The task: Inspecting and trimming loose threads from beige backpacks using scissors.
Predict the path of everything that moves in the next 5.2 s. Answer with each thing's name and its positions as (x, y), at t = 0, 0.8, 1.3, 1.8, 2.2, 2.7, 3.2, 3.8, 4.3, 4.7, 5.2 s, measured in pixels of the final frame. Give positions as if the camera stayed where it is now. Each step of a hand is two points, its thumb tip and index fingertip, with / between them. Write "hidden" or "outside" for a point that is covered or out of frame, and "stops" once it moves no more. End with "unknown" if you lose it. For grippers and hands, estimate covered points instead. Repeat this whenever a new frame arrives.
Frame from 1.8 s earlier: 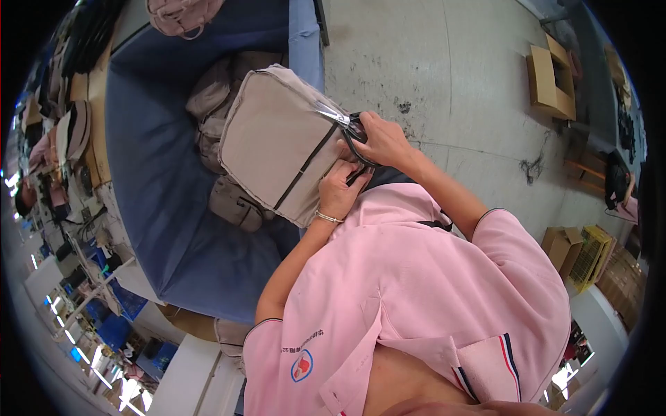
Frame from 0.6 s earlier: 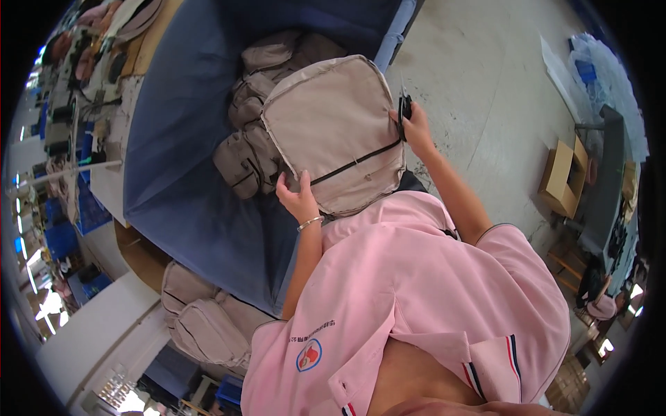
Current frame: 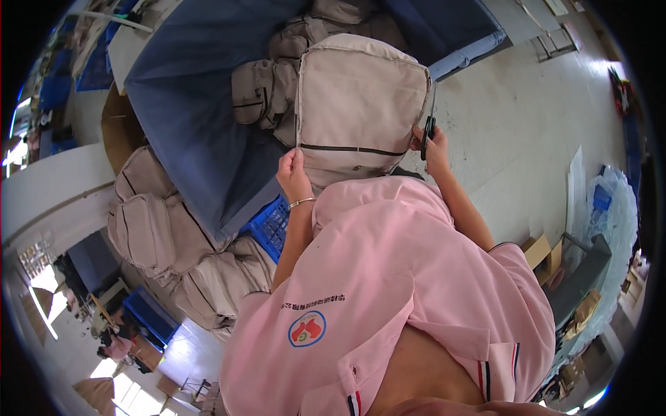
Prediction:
black-handled scissors: (431, 123) (335, 6) (384, 118) (406, 140) (405, 141) (417, 129) (380, 119) (384, 101) (317, 139) (325, 127) (363, 74)
beige backpack: (359, 109) (363, 107) (332, 144) (340, 146) (337, 145) (336, 143) (329, 141) (322, 138) (256, 257) (262, 332) (283, 327)
left hand: (299, 150)/(299, 149) (252, 130)/(251, 132) (305, 74)/(301, 73) (314, 78)/(314, 78) (315, 78)/(314, 79) (319, 80)/(318, 81) (329, 81)/(329, 83) (333, 187)/(316, 192) (285, 281)/(277, 282) (289, 355)/(291, 358) (282, 301)/(280, 313)
right hand: (415, 127)/(420, 131) (339, 21)/(346, 10) (380, 137)/(387, 134) (403, 156)/(418, 149) (400, 157)/(417, 151) (405, 140)/(419, 149) (374, 136)/(393, 121) (381, 119)/(390, 112) (319, 154)/(320, 150) (331, 141)/(332, 136) (360, 90)/(374, 87)

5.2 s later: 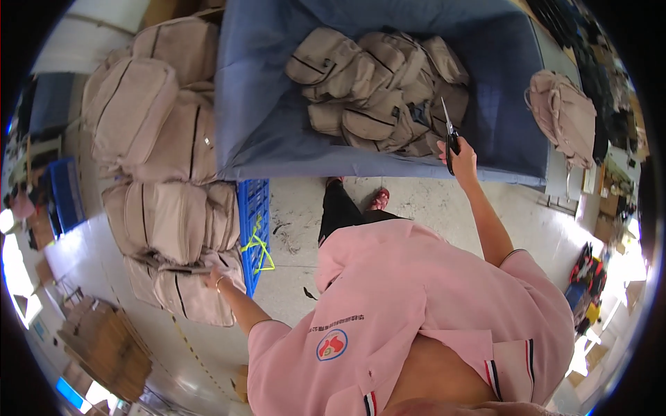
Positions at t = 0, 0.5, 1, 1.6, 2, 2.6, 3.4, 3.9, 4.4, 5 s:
black-handled scissors: (451, 133) (469, 150) (466, 166) (464, 146) (513, 183) (475, 201) (473, 194) (461, 183) (456, 175) (453, 166)
beige backpack: (198, 291) (214, 314) stops
beige backpack: (354, 79) (354, 79) (352, 83) (400, 88) (469, 182) (424, 184) (416, 163) (412, 158) stops
left hand: (210, 264)/(200, 274) (296, 94)/(293, 95) (345, 102)/(337, 100) (371, 79)/(364, 75) (416, 218)/(421, 208) (386, 232)/(389, 224) (437, 139)/(438, 134) (442, 141)/(442, 138) (440, 140)/(440, 137) (435, 134)/(451, 124)
right hand: (440, 142)/(448, 147) (461, 151)/(470, 155) (458, 167)/(471, 169) (458, 148)/(466, 153) (506, 179)/(498, 178) (459, 206)/(464, 202) (457, 202)/(463, 197) (457, 192)/(471, 186) (450, 186)/(463, 182) (447, 177)/(461, 175)

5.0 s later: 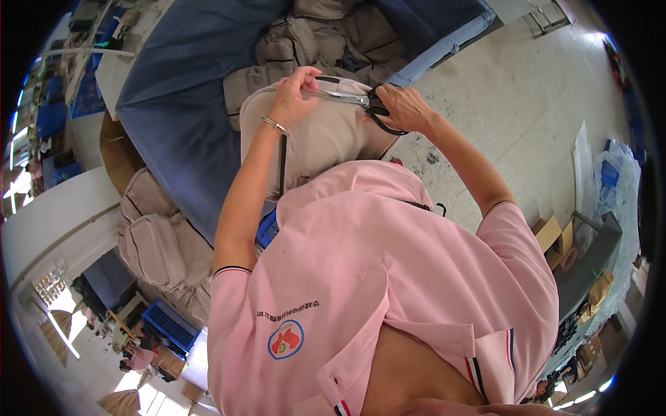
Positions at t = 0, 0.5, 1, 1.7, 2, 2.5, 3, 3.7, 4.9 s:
black-handled scissors: (367, 101) (371, 94) (367, 79) (416, 93) (357, 100) (364, 104) (346, 116) (344, 123) (418, 112)
beige backpack: (317, 131) (315, 132) (321, 137) (281, 166) (292, 156) (299, 147) (292, 153) (284, 155) (332, 151)
left hand: (316, 99)/(319, 76) (267, 153)/(238, 147) (325, 197)/(326, 193) (236, 188)/(234, 182) (283, 120)/(284, 118) (273, 100)/(271, 98) (266, 111)/(262, 108) (244, 114)/(242, 111) (369, 192)/(365, 192)
right hand: (370, 116)/(385, 99) (369, 108)/(383, 100) (363, 96)/(382, 89) (400, 108)/(406, 109) (352, 118)/(366, 104) (354, 127)/(376, 114) (350, 137)/(366, 110) (342, 140)/(360, 130) (402, 124)/(406, 126)

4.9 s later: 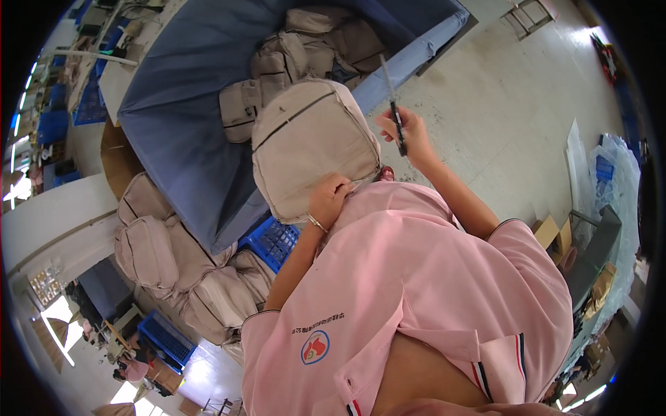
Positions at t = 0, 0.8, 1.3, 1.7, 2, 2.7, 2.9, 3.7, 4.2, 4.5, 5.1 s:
black-handled scissors: (394, 107) (387, 100) (379, 136) (381, 137) (378, 137) (375, 128) (373, 126) (360, 89) (365, 121) (364, 92) (306, 138)
beige backpack: (314, 149) (314, 141) (313, 140) (312, 139) (313, 139) (311, 138) (311, 138) (315, 143) (297, 145) (251, 155) (260, 177)
left hand: (351, 187)/(347, 188) (360, 191)/(356, 189) (363, 191)/(358, 188) (362, 191)/(357, 189) (363, 190)/(357, 188) (364, 190)/(360, 187) (365, 190)/(360, 186) (335, 194)/(330, 193) (259, 209)/(269, 207) (206, 232)/(216, 226) (204, 137)/(208, 138)
right hand: (379, 119)/(384, 122) (374, 110)/(383, 114) (368, 155)/(396, 148) (368, 153)/(397, 149) (369, 152)/(393, 150) (364, 144)/(394, 141) (363, 142)/(391, 142) (360, 108)/(371, 104) (361, 129)/(372, 129) (354, 110)/(362, 98) (306, 151)/(311, 138)

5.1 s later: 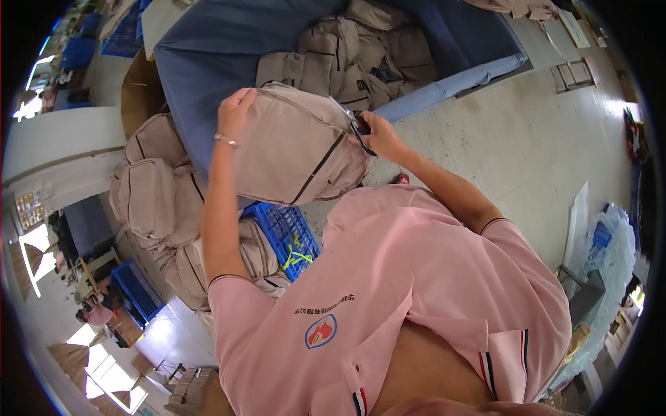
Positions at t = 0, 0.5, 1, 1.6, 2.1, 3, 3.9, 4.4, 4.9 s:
black-handled scissors: (355, 122) (377, 144) (365, 141) (363, 138) (358, 139) (399, 114) (396, 126) (413, 135) (428, 144)
beige backpack: (299, 146) (305, 154) (304, 154) (302, 155) (303, 155) (279, 136) (348, 128) (351, 122) (361, 122)
left hand: (253, 89)/(254, 92) (277, 85)/(278, 85) (280, 86)/(283, 86) (282, 86)/(285, 86) (282, 87)/(285, 87) (191, 109)/(197, 104) (394, 187)/(395, 179) (403, 174)/(407, 175) (395, 121)/(409, 116)
right hand: (352, 134)/(360, 123) (370, 160)/(389, 146) (361, 157)/(382, 147) (358, 154)/(380, 145) (355, 154)/(376, 147) (386, 120)/(399, 128) (385, 146)/(403, 143) (398, 151)/(410, 148) (413, 154)/(421, 149)

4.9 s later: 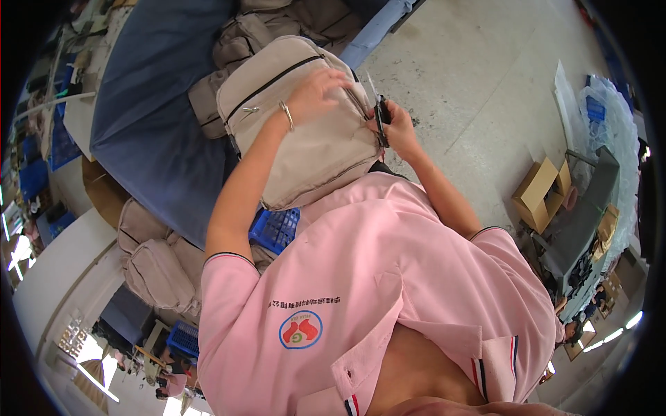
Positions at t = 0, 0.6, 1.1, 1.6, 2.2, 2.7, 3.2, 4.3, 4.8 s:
black-handled scissors: (379, 106) (400, 96) (408, 101) (422, 96) (448, 100) (453, 139) (395, 152) (392, 155) (388, 151)
beige backpack: (299, 123) (302, 121) (309, 123) (307, 120) (311, 122) (314, 130) (311, 136) (311, 134) (309, 131)
left hand: (334, 101)/(346, 89) (354, 101)/(355, 99) (374, 98)/(378, 86) (373, 144)/(371, 126) (369, 131)/(358, 128) (372, 110)/(365, 110) (383, 114)/(378, 111) stops
right hand: (368, 124)/(373, 114) (381, 111)/(391, 107) (395, 115)/(404, 111) (405, 113)/(414, 109) (432, 112)/(439, 109) (445, 146)/(442, 141) (379, 171)/(403, 162) stops

